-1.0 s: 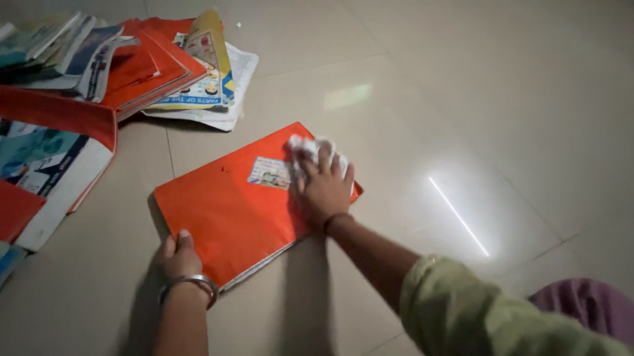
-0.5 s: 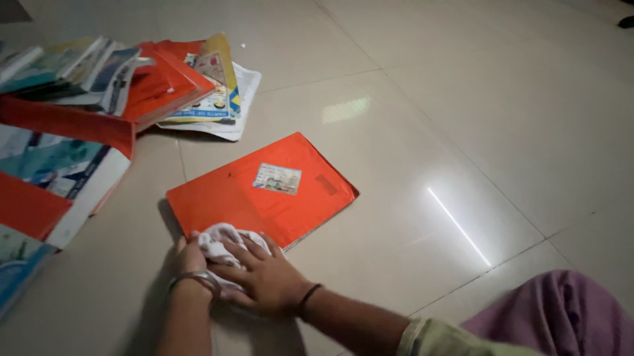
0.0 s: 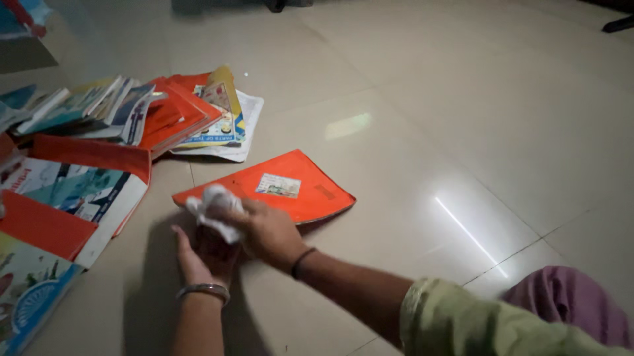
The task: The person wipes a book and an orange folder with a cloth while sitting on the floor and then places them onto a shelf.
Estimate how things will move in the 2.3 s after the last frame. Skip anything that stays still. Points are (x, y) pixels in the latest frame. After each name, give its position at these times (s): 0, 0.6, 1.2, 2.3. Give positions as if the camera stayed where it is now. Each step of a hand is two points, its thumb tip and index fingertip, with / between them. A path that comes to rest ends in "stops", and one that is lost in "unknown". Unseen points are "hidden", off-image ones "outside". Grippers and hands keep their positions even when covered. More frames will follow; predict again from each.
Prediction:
orange-covered book: (266, 193) (248, 215) (275, 206) (254, 221)
white cloth: (218, 211) (321, 174) (248, 236) (317, 182)
left hand: (177, 233)/(210, 225) (198, 252)/(203, 254) (191, 248)/(220, 244) (194, 259)/(198, 266)
right hand: (240, 228)/(209, 212) (317, 165)/(323, 145) (243, 263)/(238, 232) (298, 196)/(303, 179)

